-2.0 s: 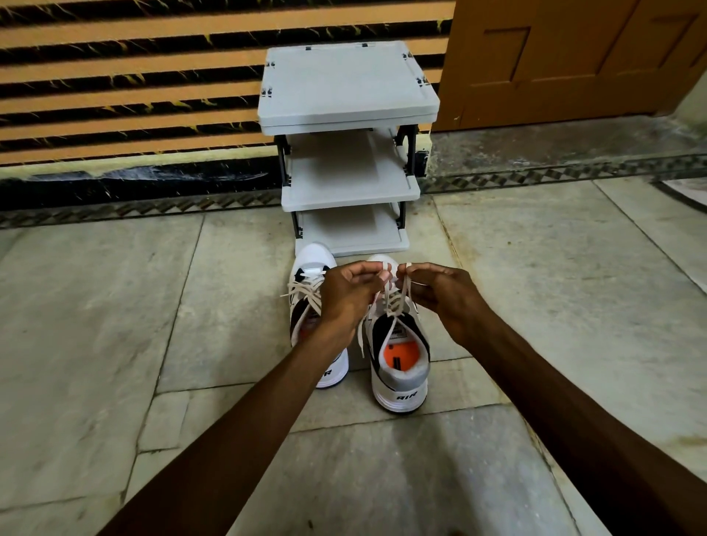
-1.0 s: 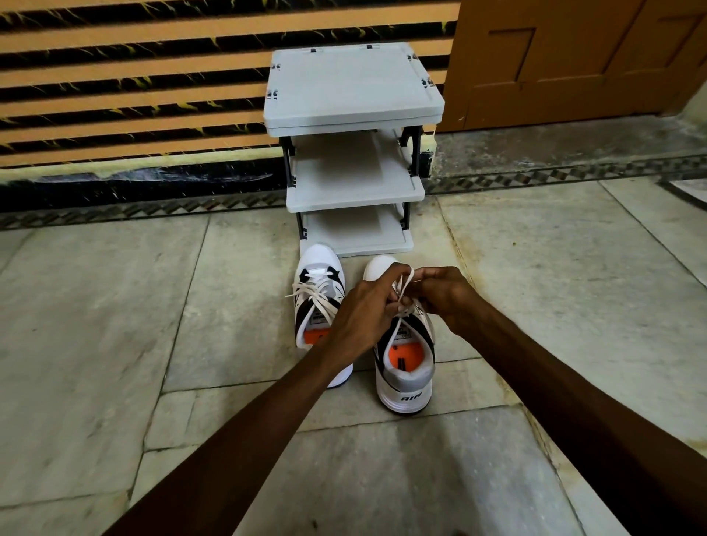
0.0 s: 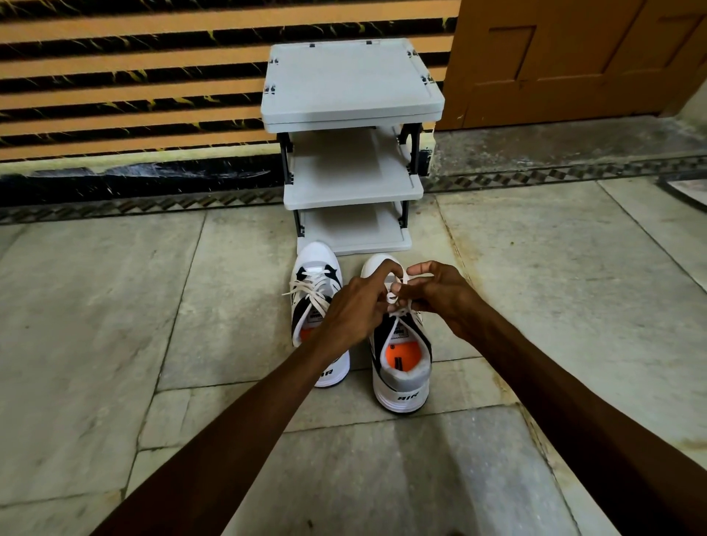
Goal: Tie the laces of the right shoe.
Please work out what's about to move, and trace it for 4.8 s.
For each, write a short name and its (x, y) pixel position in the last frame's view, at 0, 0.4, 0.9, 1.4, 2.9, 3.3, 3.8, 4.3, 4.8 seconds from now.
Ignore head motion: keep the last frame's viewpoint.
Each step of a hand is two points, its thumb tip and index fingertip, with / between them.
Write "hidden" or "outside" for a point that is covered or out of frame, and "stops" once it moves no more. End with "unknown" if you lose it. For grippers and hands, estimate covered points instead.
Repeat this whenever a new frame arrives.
left hand: (384, 305)/(400, 273) (380, 306)/(388, 272) (389, 306)/(389, 284) (379, 274)/(391, 291) (358, 300)/(351, 292) (364, 285)/(354, 292) (379, 268)/(384, 276) (379, 304)/(376, 315) (375, 300)/(370, 302)
right hand: (393, 290)/(407, 275) (392, 304)/(405, 281) (403, 299)/(397, 292) (399, 305)/(394, 299) (423, 317)/(421, 313) (430, 313)/(424, 311) (416, 274)/(407, 285) (404, 282)/(410, 310) (412, 288)/(417, 311)

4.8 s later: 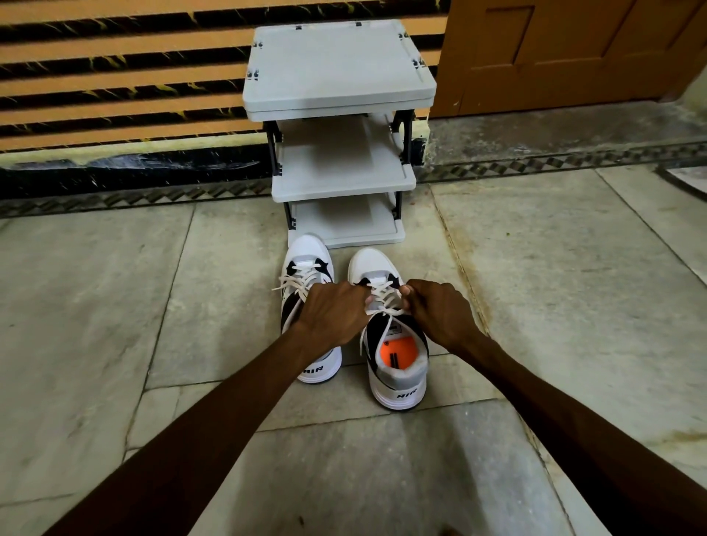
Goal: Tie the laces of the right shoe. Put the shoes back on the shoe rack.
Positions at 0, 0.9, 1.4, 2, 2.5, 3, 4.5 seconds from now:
white and black sneaker: (391, 332) (391, 331) (390, 332) (377, 326) (368, 305) (380, 296) (368, 73)
white and black sneaker: (309, 308) (309, 308) (309, 308) (309, 310) (311, 309) (316, 298) (264, 93)
left hand: (366, 295)/(362, 296) (360, 305)/(357, 305) (370, 299)/(362, 306) (347, 330)/(325, 318) (332, 348)/(324, 323) (329, 308)/(329, 289) (274, 49)/(252, 33)
right hand: (404, 282)/(409, 305) (404, 292)/(416, 300) (383, 352)/(392, 316) (383, 382)/(371, 305) (372, 350)/(379, 332) (367, 315)/(374, 267) (322, 139)/outside

